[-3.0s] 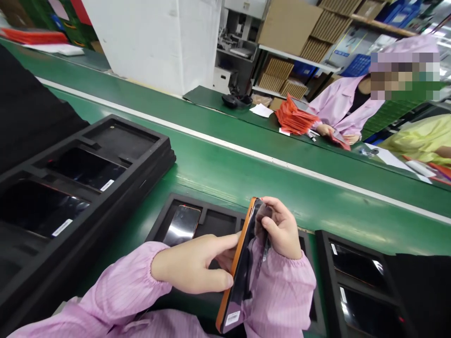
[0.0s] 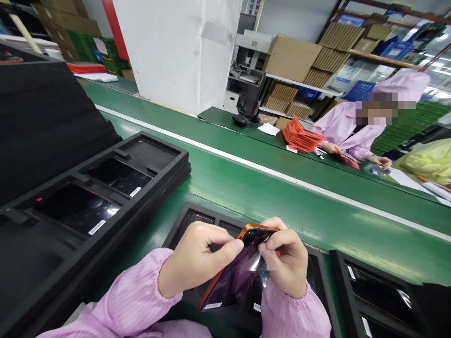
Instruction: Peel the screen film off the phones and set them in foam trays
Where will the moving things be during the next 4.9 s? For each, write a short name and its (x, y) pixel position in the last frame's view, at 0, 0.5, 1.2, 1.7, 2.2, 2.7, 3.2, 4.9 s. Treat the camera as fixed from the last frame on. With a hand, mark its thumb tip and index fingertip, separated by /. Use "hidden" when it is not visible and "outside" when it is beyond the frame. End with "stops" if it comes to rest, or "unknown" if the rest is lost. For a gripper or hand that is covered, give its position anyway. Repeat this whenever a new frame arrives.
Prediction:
orange-edged smartphone: (238, 268) (253, 262) (262, 294) (259, 293) (263, 280) (261, 270) (266, 274) (234, 263)
left hand: (239, 241)/(213, 261) (235, 266)/(249, 235) (254, 248)/(249, 211) (250, 242)/(244, 206) (250, 235)/(247, 213) (238, 220)/(232, 222) (235, 231)/(219, 227) unknown
right hand: (261, 243)/(268, 249) (265, 248)/(260, 260) (285, 268)/(278, 213) (275, 242)/(263, 210) (270, 228)/(257, 206) (272, 222)/(259, 205) (282, 227)/(271, 210) (252, 241)/(246, 227)

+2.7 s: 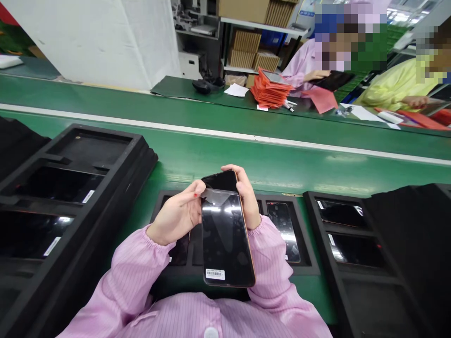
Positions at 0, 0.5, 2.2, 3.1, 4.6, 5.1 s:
orange-edged smartphone: (226, 229) (230, 231) (216, 229) (201, 218) stops
left hand: (204, 190)/(196, 194) (199, 202)/(184, 203) unknown
right hand: (236, 182)/(223, 169) (245, 184)/(234, 170) (231, 205)/(225, 195) (235, 206)/(234, 201) (247, 205)/(243, 207) (249, 206)/(254, 207)

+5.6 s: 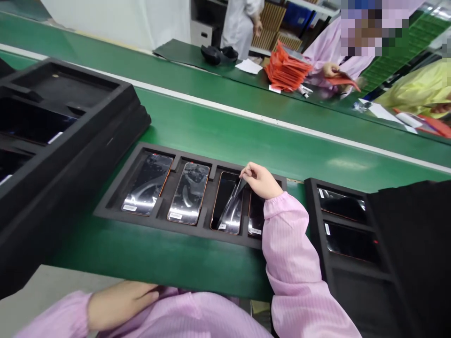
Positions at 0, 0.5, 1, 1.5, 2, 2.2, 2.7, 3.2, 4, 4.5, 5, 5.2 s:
orange-edged smartphone: (228, 202) (228, 202) (228, 202) (228, 202) (233, 198) (231, 194) (229, 198) (221, 194) (229, 191) (226, 186) (224, 195) (227, 186)
left hand: (160, 293)/(178, 286) (209, 193)/(212, 186) (209, 188)/(214, 187) (213, 200)/(221, 191) (225, 197)/(229, 191) (223, 193)/(226, 182) (212, 199)/(224, 175) (206, 175)/(211, 193) (223, 200)/(227, 178) (219, 194)/(221, 171) (212, 193)/(221, 173) (216, 191)/(222, 171)
right hand: (246, 178)/(252, 177) (250, 180)/(257, 177) (247, 180)/(244, 170) (249, 183)/(248, 185) (245, 183)/(246, 184) (243, 178)/(249, 182) (241, 176)/(256, 185) (234, 179)/(245, 188) (244, 177)/(234, 177) (224, 158)/(216, 151) (242, 151)/(235, 126) (242, 159)/(260, 137)

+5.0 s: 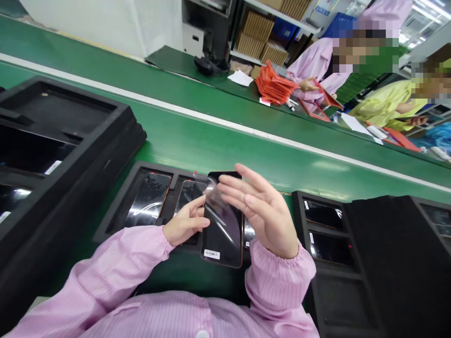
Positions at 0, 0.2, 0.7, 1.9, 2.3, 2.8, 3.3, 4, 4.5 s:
orange-edged smartphone: (223, 220) (225, 208) (222, 215) hidden (214, 186) stops
orange-edged smartphone: (249, 232) (249, 232) (249, 232) (223, 212) (224, 214) (227, 212) (229, 213) (222, 209) (221, 214)
left hand: (213, 221)/(219, 196) (216, 216)/(220, 192) (218, 219)/(224, 203) (217, 233)/(228, 205) (212, 236)/(227, 210) (212, 240)/(229, 215) (210, 241)/(225, 221) (209, 230)/(223, 211) (203, 228)/(217, 211)
right hand: (242, 195)/(235, 166) (239, 190)/(254, 166) (235, 202)/(239, 186) (226, 194)/(233, 172) (238, 183)/(234, 183) (247, 191)/(254, 189) (241, 194)/(236, 198) (222, 192)/(215, 182) (229, 189)/(225, 172)

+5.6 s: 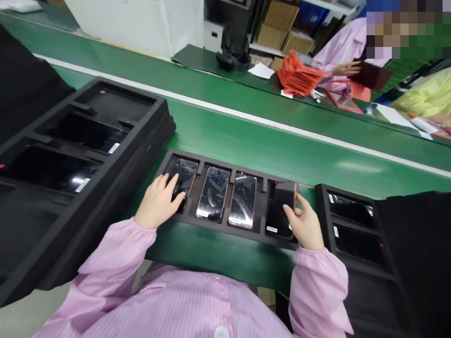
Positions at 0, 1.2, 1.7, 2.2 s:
orange-edged smartphone: (180, 183) (192, 186) (183, 184) (183, 184)
orange-edged smartphone: (243, 200) (261, 197) (246, 204) (246, 204)
orange-edged smartphone: (280, 208) (285, 209) (280, 205) (294, 205)
left hand: (183, 192)/(179, 175) (198, 192)/(187, 170) (195, 187)/(189, 170) (219, 189)/(215, 173)
right hand: (286, 206)/(296, 195) (257, 200)/(264, 179) (264, 203)/(280, 195) (294, 206)/(292, 200)

